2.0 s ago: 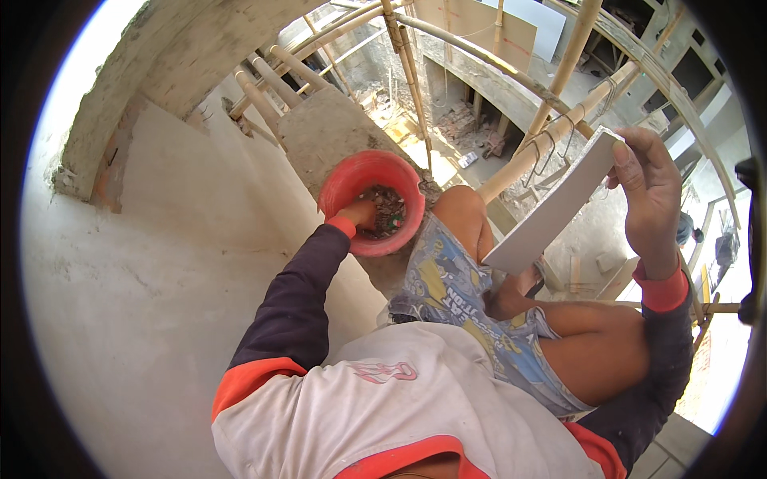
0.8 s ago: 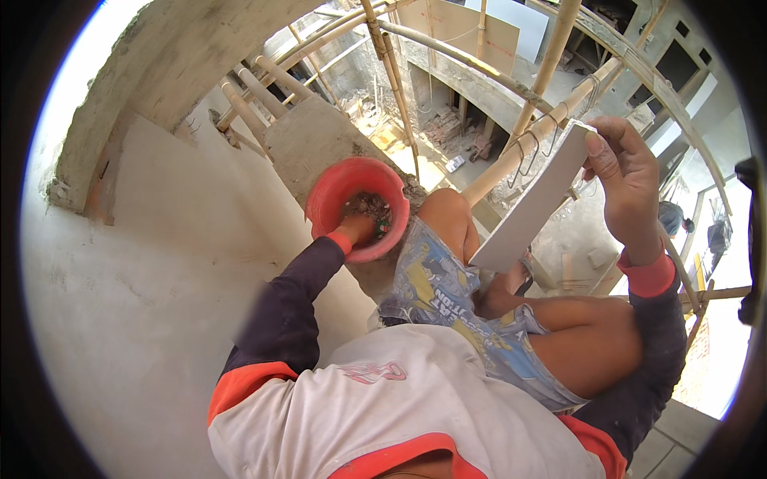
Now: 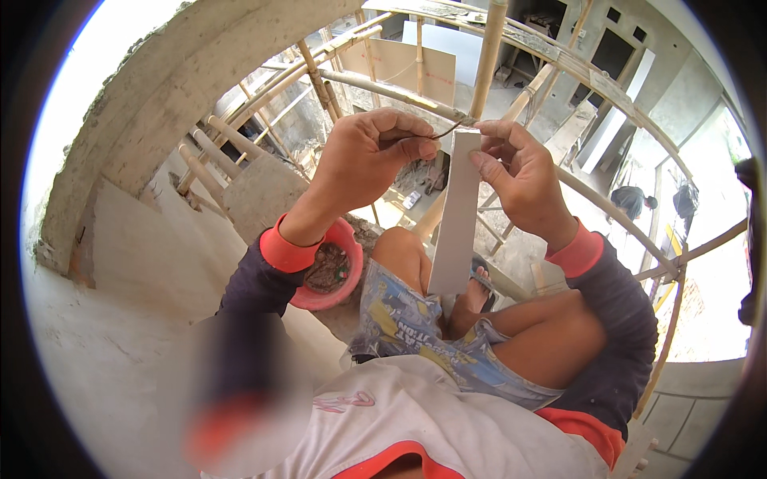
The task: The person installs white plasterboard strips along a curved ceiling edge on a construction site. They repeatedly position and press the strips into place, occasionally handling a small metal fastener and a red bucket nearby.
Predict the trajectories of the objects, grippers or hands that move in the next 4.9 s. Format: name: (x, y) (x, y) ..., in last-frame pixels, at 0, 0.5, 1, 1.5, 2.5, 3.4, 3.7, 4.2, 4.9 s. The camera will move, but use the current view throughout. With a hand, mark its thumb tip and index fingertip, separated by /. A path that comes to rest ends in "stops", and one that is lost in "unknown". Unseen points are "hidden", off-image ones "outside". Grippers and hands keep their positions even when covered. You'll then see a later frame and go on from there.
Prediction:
small bent metal fastener: (440, 134) (460, 134) (475, 136) (471, 131) (470, 132) (466, 133) (457, 130) (453, 130) (471, 134)
left hand: (426, 145)/(429, 138) (439, 143)/(444, 137) (455, 139)/(446, 129) (458, 145)/(453, 128) (456, 142)/(449, 125) (441, 141)/(439, 125) (429, 137)/(426, 121) (426, 136)/(423, 120) (447, 144)/(442, 127)
right hand: (476, 159)/(473, 132) (473, 156)/(470, 130) (476, 147)/(472, 120) (485, 138)/(478, 132) (494, 137)/(484, 136) (489, 139)/(479, 139) (481, 138)/(474, 140) (477, 138)/(473, 135) (491, 139)/(480, 140)

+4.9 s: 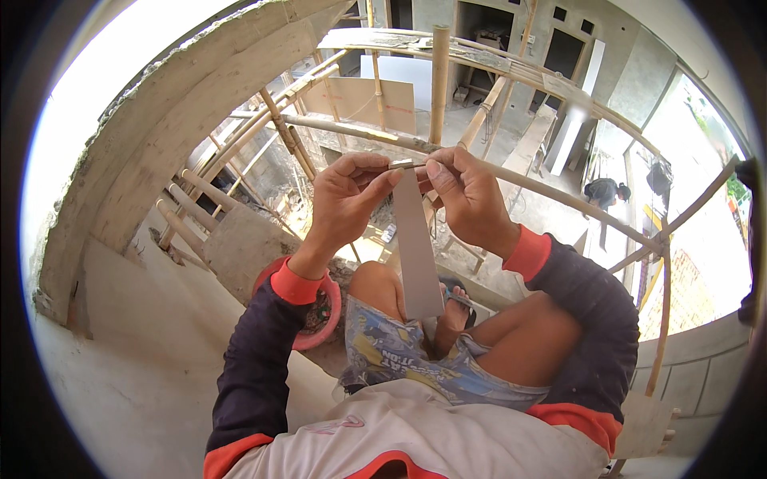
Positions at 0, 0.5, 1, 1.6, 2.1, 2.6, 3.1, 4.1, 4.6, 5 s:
small bent metal fastener: (413, 165) (417, 168) (418, 168) (419, 169) (419, 169) (422, 166) stops
left hand: (392, 178)/(387, 163) (395, 179)/(393, 166) (398, 184)/(393, 165) (400, 185)/(390, 158) (401, 185)/(392, 161) (400, 184)/(393, 164) (398, 182)/(393, 165) (391, 179)/(387, 163) (393, 182)/(389, 161) (376, 180)/(373, 160)
right hand: (431, 166)/(423, 169) (435, 162)/(429, 170) (435, 161)/(430, 169) (435, 162)/(431, 170) (436, 162)/(430, 169) (442, 160)/(433, 164) (447, 157)/(436, 161) (444, 162)/(438, 168) (422, 175)/(418, 162) (412, 180)/(408, 174)

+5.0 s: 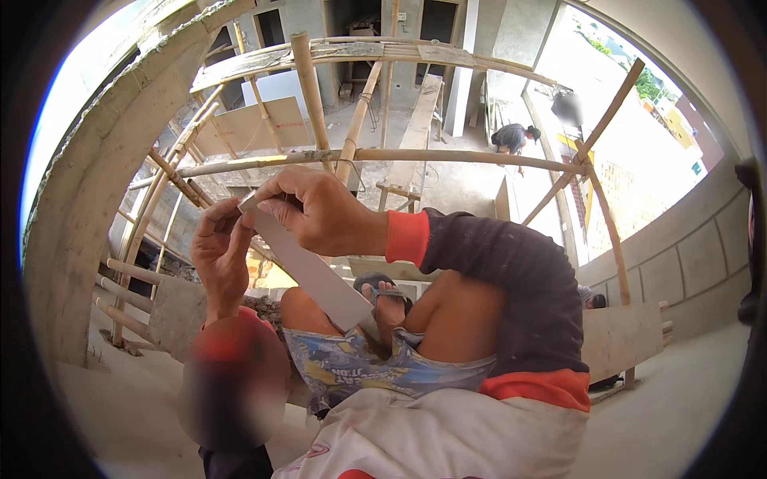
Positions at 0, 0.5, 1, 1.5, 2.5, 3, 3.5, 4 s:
white plasterboard strip: (301, 266) (302, 265) (300, 264) (302, 267) (308, 265) (311, 267) (306, 256) (304, 224)
small bent metal fastener: (278, 194) (271, 199) (282, 198) (283, 203) (272, 197) (281, 187) (289, 178) hidden
left hand: (244, 218)/(236, 200) (250, 215)/(242, 197) (263, 212)/(253, 192) (269, 212)/(261, 196) (251, 211)/(242, 195) (252, 212)/(244, 194) (254, 196)/(245, 179) (247, 142)/(239, 132)
right hand: (268, 208)/(264, 203) (269, 209)/(261, 202) (277, 208)/(282, 204) (278, 212)/(294, 207) (275, 209)/(276, 195) (271, 213)/(274, 201) (298, 178)/(292, 176) (295, 205)/(301, 210)

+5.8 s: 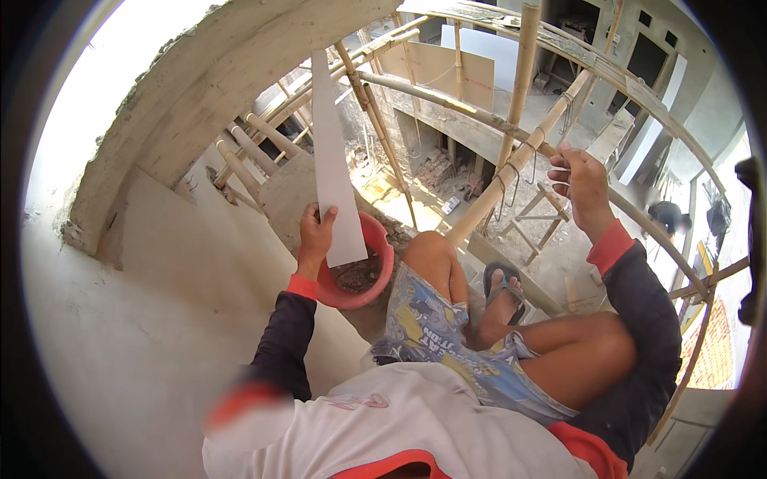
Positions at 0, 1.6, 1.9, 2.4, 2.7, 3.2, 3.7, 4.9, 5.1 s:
white plasterboard strip: (332, 170) (463, 119) (424, 66) hidden hidden hidden hidden hidden hidden
left hand: (336, 206)/(332, 209) (455, 132)/(428, 99) (486, 115)/(429, 77) unknown
right hand: (563, 143)/(555, 157) (476, 217)/(475, 216) (502, 186)/(507, 177) (559, 141)/(568, 111) (547, 140)/(550, 110) (540, 146)/(541, 120) (537, 149)/(540, 122) (532, 142)/(534, 119) (528, 141)/(530, 119)

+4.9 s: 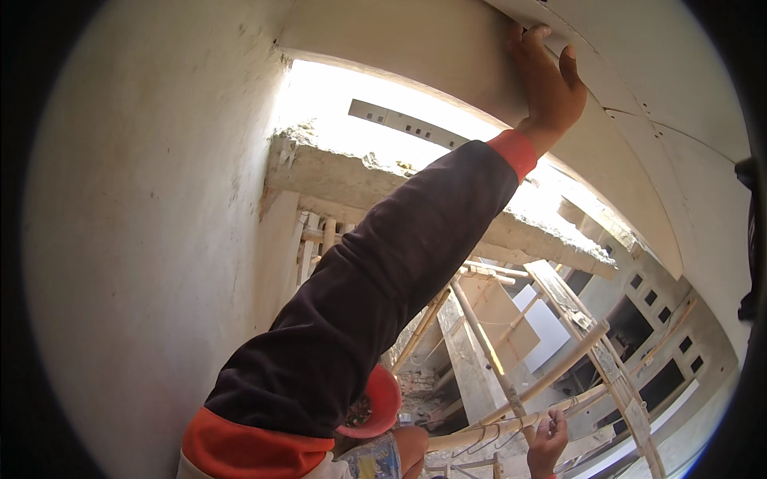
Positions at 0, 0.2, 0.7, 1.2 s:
white plasterboard strip: (531, 19) (525, 17) (508, 7) (521, 8)
left hand: (567, 51)/(541, 29) (566, 58)/(542, 32) (570, 69)/(554, 39) (574, 75)/(555, 40)
right hand: (545, 422)/(553, 410) (543, 420)/(551, 409) (528, 410)/(536, 399) (523, 407)/(529, 397)

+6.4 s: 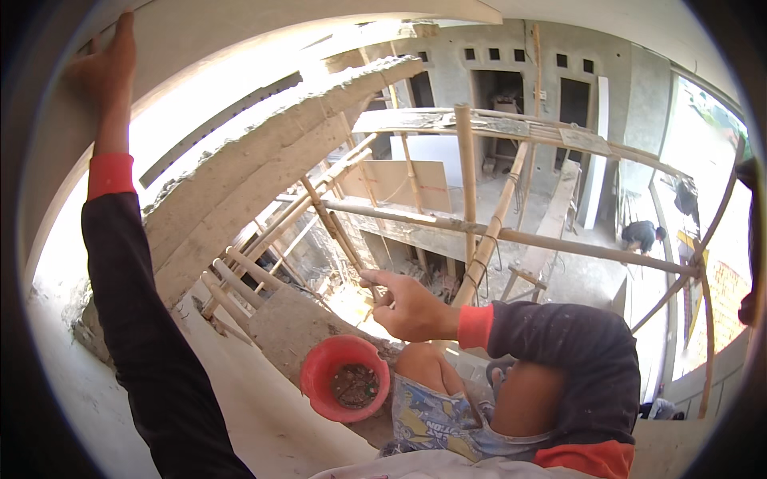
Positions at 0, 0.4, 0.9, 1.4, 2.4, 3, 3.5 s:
small bent metal fastener: (374, 292) (383, 293) (407, 282) (405, 286) (397, 290) stops
right hand: (381, 309)/(361, 276) (389, 307)/(375, 274) (416, 296)/(394, 261) (411, 298)/(392, 265) (402, 306)/(387, 273) stops

